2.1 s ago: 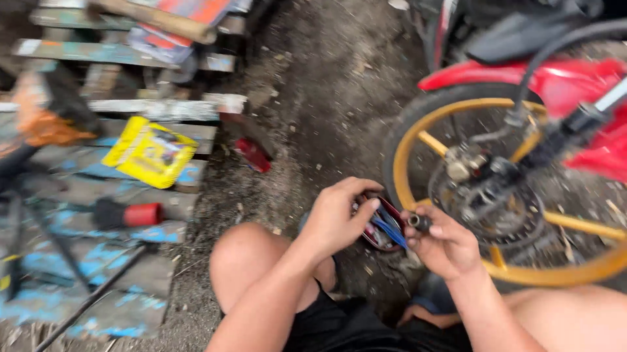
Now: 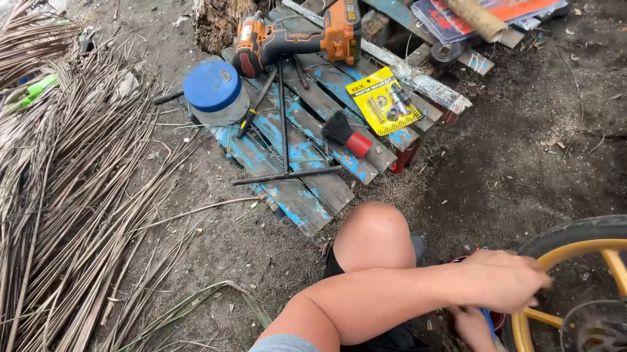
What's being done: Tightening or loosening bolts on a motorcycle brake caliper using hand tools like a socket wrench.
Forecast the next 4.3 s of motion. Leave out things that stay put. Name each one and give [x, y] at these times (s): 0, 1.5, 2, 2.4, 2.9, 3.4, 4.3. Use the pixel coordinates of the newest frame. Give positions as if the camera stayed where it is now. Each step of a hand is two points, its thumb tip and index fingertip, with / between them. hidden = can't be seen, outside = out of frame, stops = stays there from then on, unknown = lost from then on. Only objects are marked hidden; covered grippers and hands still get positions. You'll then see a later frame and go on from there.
black ratchet wrench: [446, 53] hidden [469, 52] [532, 70] [526, 257] [506, 314] [463, 314]
left hand: [527, 302]/[533, 292] [464, 49]/[444, 36] [459, 66]/[445, 43] [505, 73]/[494, 81] [506, 244]/[493, 226] [553, 155]/[533, 134] [425, 52]/[424, 38]

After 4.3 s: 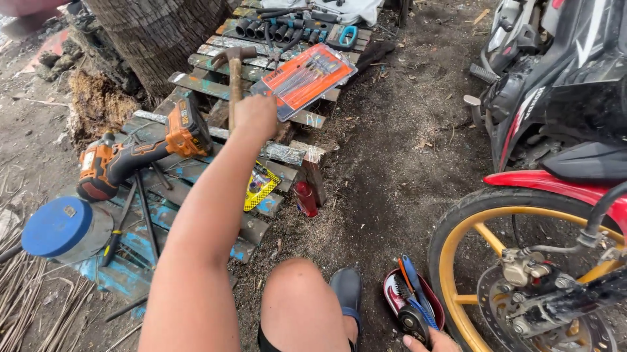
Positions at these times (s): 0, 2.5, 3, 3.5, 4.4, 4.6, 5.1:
black ratchet wrench: [414, 326] hidden hidden [409, 349] outside outside outside
small metal socket: hidden hidden hidden hidden [509, 312] [510, 333] outside
needle file set pack, orange front and white back: [304, 81] [340, 94] [294, 59] [288, 100] [359, 110] stops
left hand: [269, 118]/[264, 107] [359, 62]/[356, 54] [304, 13]/[299, 6] [310, 67]/[297, 59] [517, 297]/[517, 297] [524, 326]/[520, 305] [504, 342]/[552, 345]

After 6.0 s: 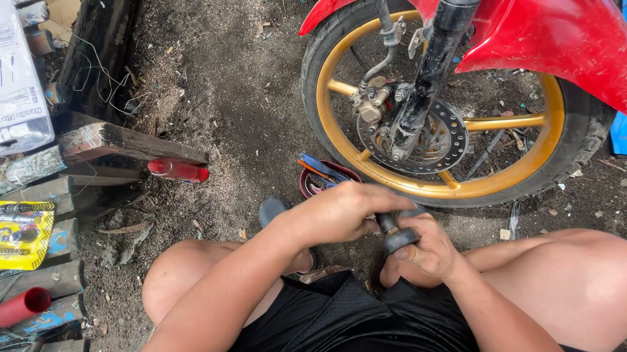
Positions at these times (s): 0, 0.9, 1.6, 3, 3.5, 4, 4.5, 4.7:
black ratchet wrench: [401, 240] [395, 219] [376, 222] [361, 215] [365, 204] [366, 210] stops
small metal socket: [386, 222] [387, 206] [368, 206] [358, 202] hidden hidden hidden hidden
left hand: [366, 230]/[408, 206] [395, 194]/[390, 192] [372, 193]/[377, 197] [366, 189]/[360, 196] [363, 175]/[359, 188] [361, 186]/[356, 198] [358, 194]/[358, 202] [360, 188]/[359, 198]
right hand: [398, 257]/[395, 245] [386, 231]/[384, 232] [381, 238]/[389, 228] [365, 228]/[366, 217] [375, 218]/[380, 199] [377, 215]/[380, 206] [377, 226]/[379, 224] [375, 224]/[373, 214]

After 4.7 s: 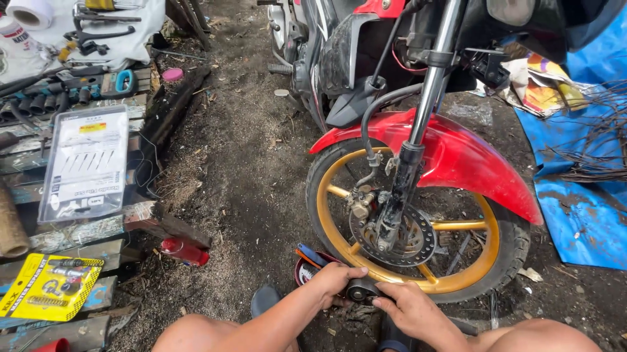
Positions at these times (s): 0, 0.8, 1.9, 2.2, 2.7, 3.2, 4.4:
black ratchet wrench: [367, 291] [364, 276] [391, 221] [392, 220] [386, 221] [391, 222] [384, 220]
left hand: [364, 269]/[363, 279] [363, 255]/[368, 259] [381, 198]/[376, 209] [381, 198]/[375, 209] [376, 195]/[370, 206] [384, 197]/[374, 204] [385, 195]/[377, 203]
right hand: [379, 303]/[376, 294] [371, 289]/[370, 268] [396, 227]/[399, 220] [397, 226]/[400, 220] [386, 230]/[387, 232] [396, 229]/[400, 230] [384, 237]/[388, 229]

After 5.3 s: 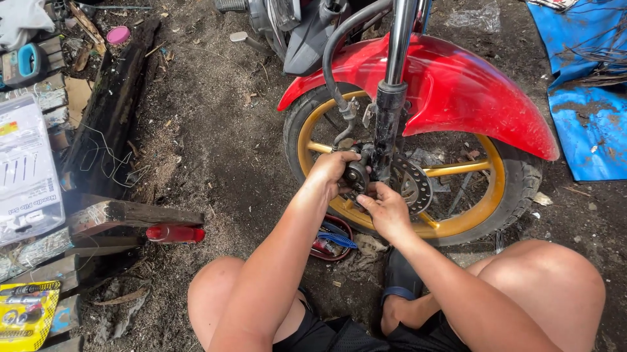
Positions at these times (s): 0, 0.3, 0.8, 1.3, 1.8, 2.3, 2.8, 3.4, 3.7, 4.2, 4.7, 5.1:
black ratchet wrench: [359, 182] [391, 173] [364, 183] [388, 171] [376, 183] [373, 183] [391, 169] [377, 176] [390, 165] [372, 179] [381, 177] [387, 177]
left hand: [361, 154]/[353, 160] [364, 156]/[353, 161] [367, 154]/[357, 161] [369, 154]/[357, 159] [365, 152]/[352, 158] [368, 155]/[359, 159] [370, 154]/[356, 157] [371, 150]/[360, 154] [372, 149]/[359, 152] [362, 152]/[366, 163] stops
right hand: [360, 198]/[362, 192] [395, 185]/[395, 168] [361, 200]/[365, 193] [394, 179]/[395, 167] [384, 202]/[389, 192] [375, 200]/[379, 192] [399, 174]/[400, 157] [386, 197]/[390, 185] [398, 170]/[397, 156] [378, 198]/[383, 189] [393, 195]/[393, 187] [397, 188]/[401, 182]

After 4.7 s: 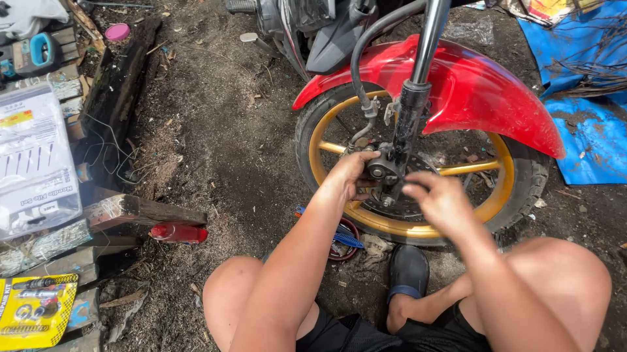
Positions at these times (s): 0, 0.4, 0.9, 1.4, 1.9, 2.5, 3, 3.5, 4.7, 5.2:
black ratchet wrench: [394, 175] [400, 175] [380, 181] [408, 168] [391, 181] [387, 175] [417, 163] [384, 172] [388, 168] [398, 167]
left hand: [379, 152]/[377, 164] [380, 152]/[376, 161] [382, 152]/[383, 164] [385, 153]/[381, 161] [389, 153]/[384, 163] [373, 125]/[362, 119] [393, 128]/[390, 130] [390, 140]/[391, 131] [386, 139]/[382, 130] [388, 137]/[383, 128]
right hand: [409, 191]/[407, 184] [412, 185]/[415, 180] [383, 198]/[386, 195] [415, 171]/[422, 158] [401, 197]/[405, 193] [395, 193]/[402, 186] [431, 164]/[437, 161] [382, 187]/[372, 191] [395, 181]/[397, 190] [407, 180]/[412, 174]

